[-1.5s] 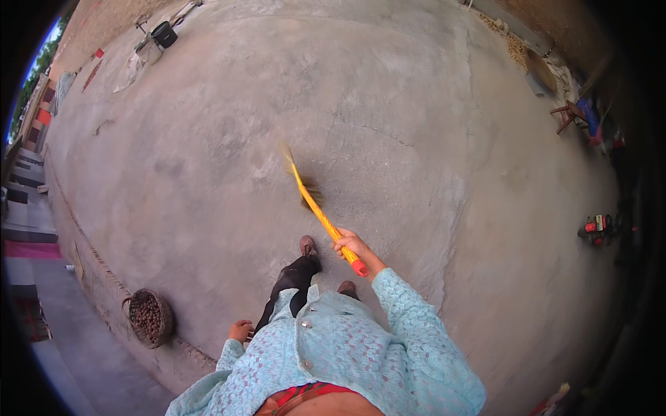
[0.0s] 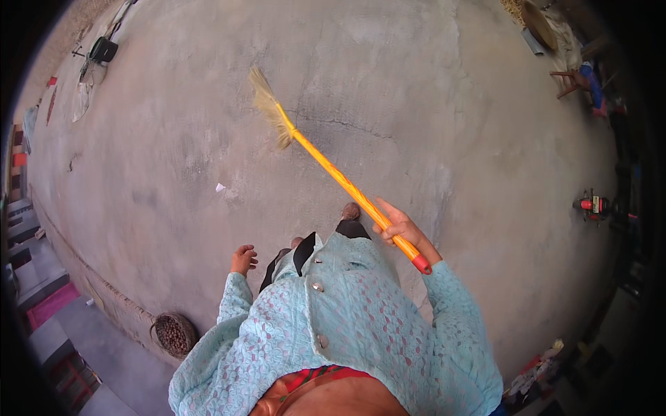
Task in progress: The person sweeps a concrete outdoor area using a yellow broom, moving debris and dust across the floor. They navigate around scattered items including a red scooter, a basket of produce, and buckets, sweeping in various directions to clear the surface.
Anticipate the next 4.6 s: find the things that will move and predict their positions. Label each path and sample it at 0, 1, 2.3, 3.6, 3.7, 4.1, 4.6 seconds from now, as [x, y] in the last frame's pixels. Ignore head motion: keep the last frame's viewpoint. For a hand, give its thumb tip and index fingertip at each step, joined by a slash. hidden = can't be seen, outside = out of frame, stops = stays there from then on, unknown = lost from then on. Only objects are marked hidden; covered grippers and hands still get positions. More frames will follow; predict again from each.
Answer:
yellow-handled broom with red tip: [329, 167] [300, 88] [273, 2] outside outside outside outside
left hand: [251, 253]/[254, 248] [263, 189]/[266, 188] [267, 113]/[268, 115] [254, 49]/[255, 53] [258, 52]/[260, 55] [237, 42]/[239, 45] [218, 42]/[218, 46]
right hand: [389, 234]/[379, 200] [349, 114]/[339, 105] outside/[303, 1] outside outside outside outside

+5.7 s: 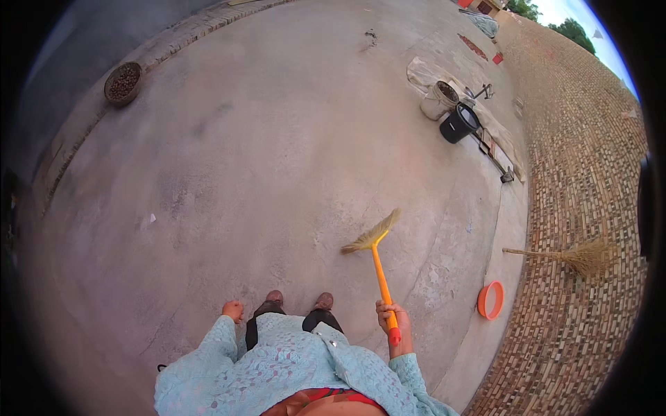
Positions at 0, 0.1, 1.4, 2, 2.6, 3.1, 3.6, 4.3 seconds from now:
yellow-handled broom with red tip: [380, 274] [379, 273] [231, 290] [275, 183] [180, 238] [184, 297] [222, 217] [164, 247]
left hand: [242, 306]/[243, 305] [243, 305]/[244, 305] [254, 339]/[255, 338] [244, 287]/[242, 286] [214, 260]/[218, 260] [206, 293]/[210, 295] [238, 240]/[242, 242] [195, 272]/[199, 272]
right hand: [389, 306]/[384, 297] [387, 298]/[382, 292] [275, 275]/[262, 276] [298, 184]/[293, 184] [210, 250]/[206, 246] [310, 213]/[307, 209] [327, 215]/[324, 212] [308, 201]/[307, 200]

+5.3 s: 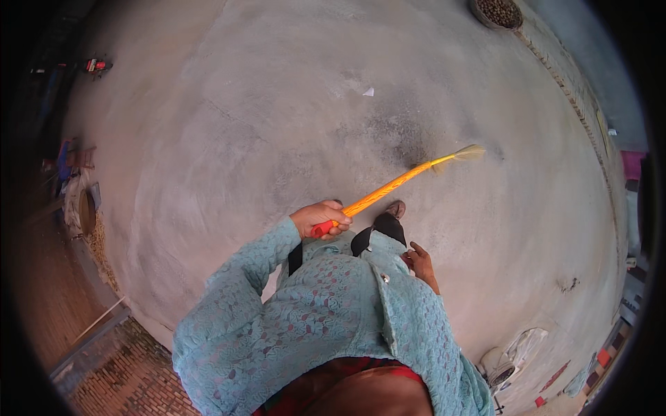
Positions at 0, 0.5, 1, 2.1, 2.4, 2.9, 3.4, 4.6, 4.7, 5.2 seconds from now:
yellow-handled broom with red tip: [395, 184] [333, 107] [405, 146] [415, 194] [473, 221] [488, 209] [500, 192] [439, 67] [462, 80] [521, 98]
left hand: [349, 221]/[351, 223] [308, 180]/[307, 174] [378, 199]/[375, 197] [364, 187]/[365, 190] [373, 183]/[374, 185] [380, 178]/[379, 179] [319, 182]/[318, 184] [305, 148]/[305, 152] [316, 137]/[316, 142] [342, 90]/[339, 94]
right hand: [412, 250]/[412, 243] [434, 243]/[433, 238] [431, 258]/[430, 254] [425, 215]/[419, 215] [479, 239]/[476, 240] [484, 237]/[483, 231] [502, 210]/[499, 209] [459, 82]/[454, 81] [481, 96]/[476, 95] [523, 105]/[522, 105]

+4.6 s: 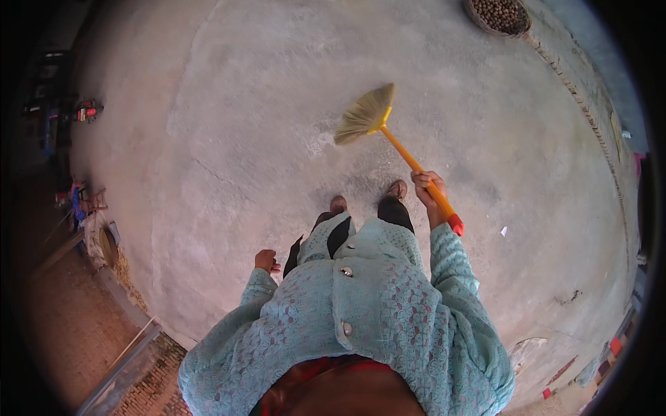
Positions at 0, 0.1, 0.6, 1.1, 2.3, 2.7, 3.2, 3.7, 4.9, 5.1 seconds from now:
yellow-handled broom with red tip: [404, 154] [432, 166] [503, 191] [450, 69] [485, 80] [451, 31] [380, 1] [502, 55] [508, 109] [527, 103]
left hand: [274, 250]/[275, 250] [281, 242]/[283, 242] [294, 203]/[294, 203] [290, 204]/[292, 206] [307, 109]/[306, 113] [297, 134]/[298, 138] [293, 139]/[294, 141] [311, 119]/[311, 123] [333, 86]/[331, 90] [338, 71]/[336, 75]
right hand: [426, 173]/[419, 173] [452, 188]/[446, 186] [502, 201]/[501, 200] [468, 95]/[464, 92] [504, 99]/[499, 99] [473, 63]/[465, 55] [393, 9]/[389, 10] [510, 67]/[505, 64] [516, 131]/[514, 129] [529, 123]/[528, 121]

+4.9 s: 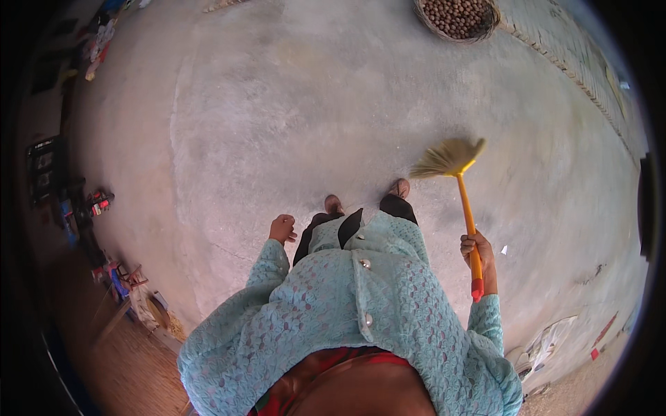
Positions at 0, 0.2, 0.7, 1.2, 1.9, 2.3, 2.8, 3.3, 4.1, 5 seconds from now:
yellow-handled broom with red tip: [465, 205] [487, 200] [417, 101] [336, 15] [483, 88] [535, 134] [529, 159] [527, 213] [540, 207] [508, 234]
left hand: [292, 220]/[293, 220] [290, 211]/[291, 210] [291, 196]/[292, 197] [278, 174]/[280, 177] [306, 130]/[306, 132] [345, 87]/[345, 88] [367, 75]/[365, 78] [435, 54]/[433, 56] [444, 41]/[441, 42] [461, 54]/[458, 55]
right hand: [470, 235]/[471, 227] [483, 231]/[484, 223] [445, 148]/[439, 133] [362, 28]/[356, 27] [502, 118]/[497, 114] [532, 164]/[533, 157] [528, 179]/[525, 177] [507, 232]/[505, 232] [534, 221]/[534, 220] [503, 234]/[501, 235]

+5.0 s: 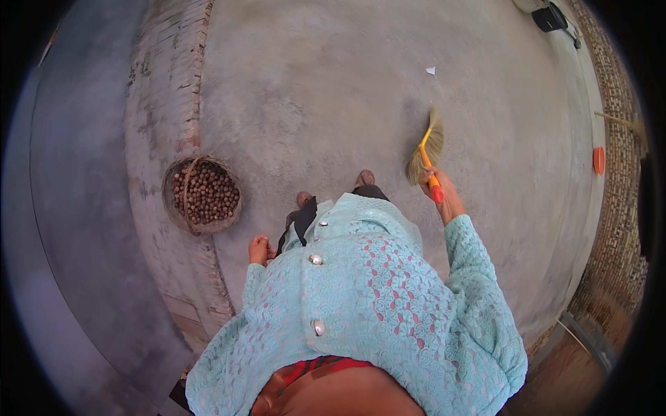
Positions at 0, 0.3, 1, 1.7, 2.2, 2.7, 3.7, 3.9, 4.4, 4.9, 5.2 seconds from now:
yellow-handled broom with red tip: [426, 158] [410, 100] [431, 152] [398, 52] [477, 120] [421, 39] [469, 72] [456, 36] [483, 12] [533, 89] [504, 43]
left hand: [266, 237]/[267, 237] [264, 238]/[265, 238] [268, 220]/[269, 219] [274, 239]/[276, 239] [269, 157]/[271, 157] [277, 196]/[277, 198] [293, 121]/[292, 123] [301, 107]/[300, 110] [330, 73]/[330, 76] [349, 28]/[348, 31] [342, 42]/[341, 45]
right hand: [427, 167]/[429, 170] [423, 129]/[424, 130] [430, 169]/[431, 169] [422, 85]/[418, 80] [485, 134]/[484, 133] [427, 51]/[428, 52] [472, 88]/[471, 88] [465, 58]/[462, 54] [501, 42]/[495, 38] [531, 93]/[530, 95] [502, 49]/[502, 51]

